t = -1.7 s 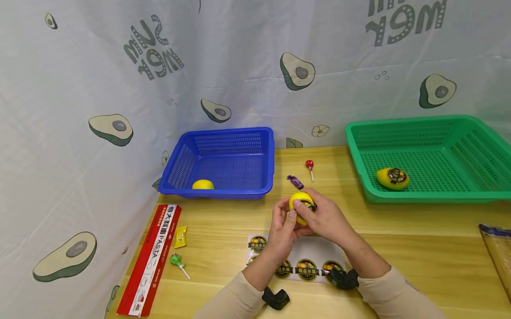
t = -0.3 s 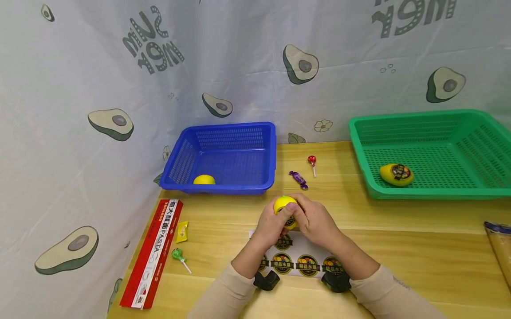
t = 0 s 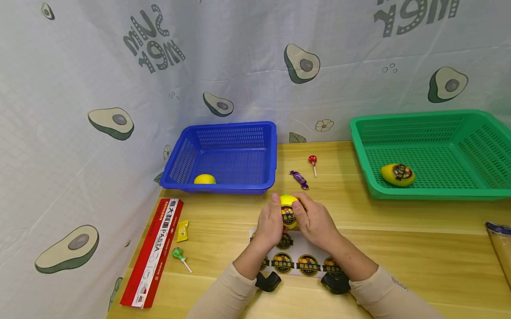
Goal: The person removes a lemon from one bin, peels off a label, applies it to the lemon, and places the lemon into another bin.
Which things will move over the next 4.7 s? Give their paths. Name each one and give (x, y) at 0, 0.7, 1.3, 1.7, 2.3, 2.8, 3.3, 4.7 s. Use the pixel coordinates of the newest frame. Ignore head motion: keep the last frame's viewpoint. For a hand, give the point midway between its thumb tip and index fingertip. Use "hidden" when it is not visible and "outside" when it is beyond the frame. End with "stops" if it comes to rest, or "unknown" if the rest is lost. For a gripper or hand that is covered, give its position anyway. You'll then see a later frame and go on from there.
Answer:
yellow lemon: (288, 211) (299, 201) (300, 204) (298, 204) (296, 204) (299, 207) (307, 204) (384, 158)
left hand: (293, 204) (306, 199) (310, 203) (309, 199) (311, 204) (315, 208) (322, 200) (401, 156)
right hand: (300, 201) (306, 195) (317, 193) (319, 191) (350, 195) (440, 183) (444, 184) (444, 185)

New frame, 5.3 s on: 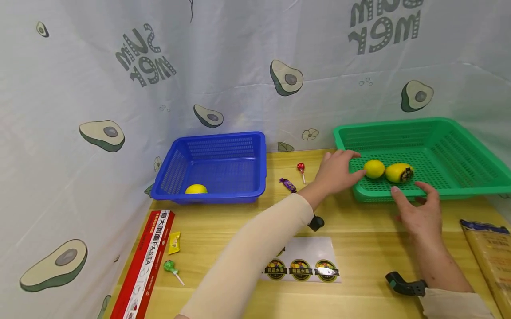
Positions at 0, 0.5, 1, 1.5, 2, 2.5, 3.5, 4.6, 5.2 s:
yellow lemon: (196, 191) (196, 191) (196, 191) (196, 191) (196, 191) (196, 189) (188, 171) (240, 233) (289, 213)
left hand: (375, 164) (337, 208) (262, 218) (204, 196) (199, 175) (208, 180) (201, 169) (254, 229) (300, 206)
right hand: (419, 185) (420, 185) (364, 200) (285, 197) (259, 179) (260, 181) (260, 182) (300, 223) (301, 250)

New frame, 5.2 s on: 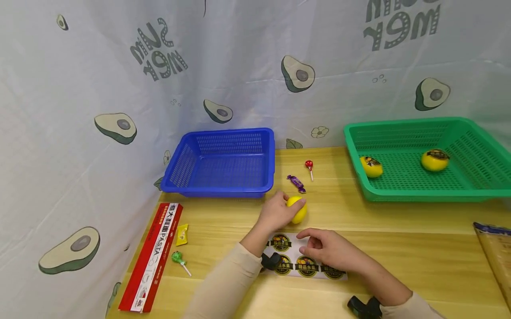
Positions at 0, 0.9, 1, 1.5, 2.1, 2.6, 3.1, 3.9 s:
round black and gold fruit label: (280, 242) (289, 240) (289, 240) (289, 241) (291, 233) (292, 224) (301, 212) (304, 204)
white sheet of labels: (296, 256) (303, 254) (304, 255) stops
left hand: (307, 203) (295, 246) (295, 245) (296, 245) (298, 235) (294, 223) (303, 212) (307, 200)
right hand: (308, 246) (301, 242) (300, 241) (302, 242) (306, 232) (312, 231) (320, 220) (321, 214)

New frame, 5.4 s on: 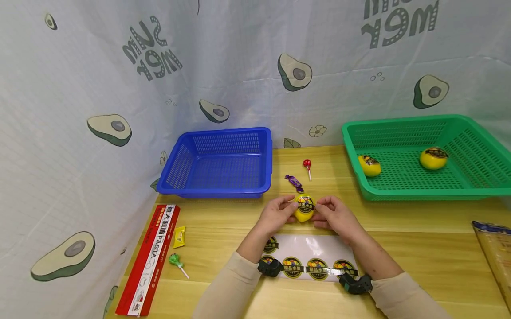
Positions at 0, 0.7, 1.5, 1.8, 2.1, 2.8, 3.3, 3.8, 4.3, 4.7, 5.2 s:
yellow lemon: (303, 208) (320, 208) (306, 213) (310, 216) (308, 214) (311, 210) (316, 210) (314, 209) (312, 210) (307, 211) (309, 215)
round black and gold fruit label: (305, 204) (324, 209) (309, 218) (310, 221) (313, 224) (311, 212) (315, 208) (317, 208) (317, 208) (309, 210) (312, 213)
left hand: (308, 202) (324, 206) (329, 213) (316, 210) (323, 213) (322, 205) (320, 207) (327, 205) (329, 210) (322, 212) (325, 215)
right hand: (325, 206) (327, 198) (323, 203) (326, 203) (323, 203) (331, 195) (322, 202) (334, 200) (333, 197) (357, 199) (444, 188)

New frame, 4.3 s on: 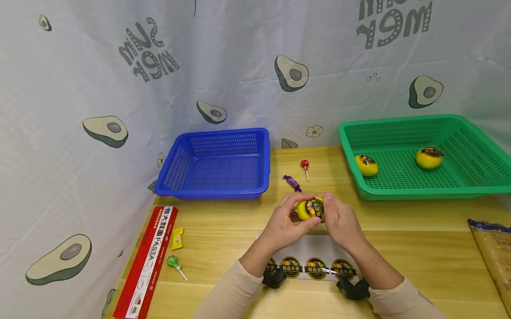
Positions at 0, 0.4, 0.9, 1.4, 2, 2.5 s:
yellow lemon: (310, 210) (305, 210) (307, 214) (311, 207) (373, 167) (378, 175)
round black and gold fruit label: (315, 208) (307, 210) (310, 213) (312, 206) (375, 167) (380, 175)
left hand: (327, 210) (319, 211) (322, 214) (326, 207) (387, 169) (393, 174)
right hand: (330, 197) (355, 199) (439, 186) stops

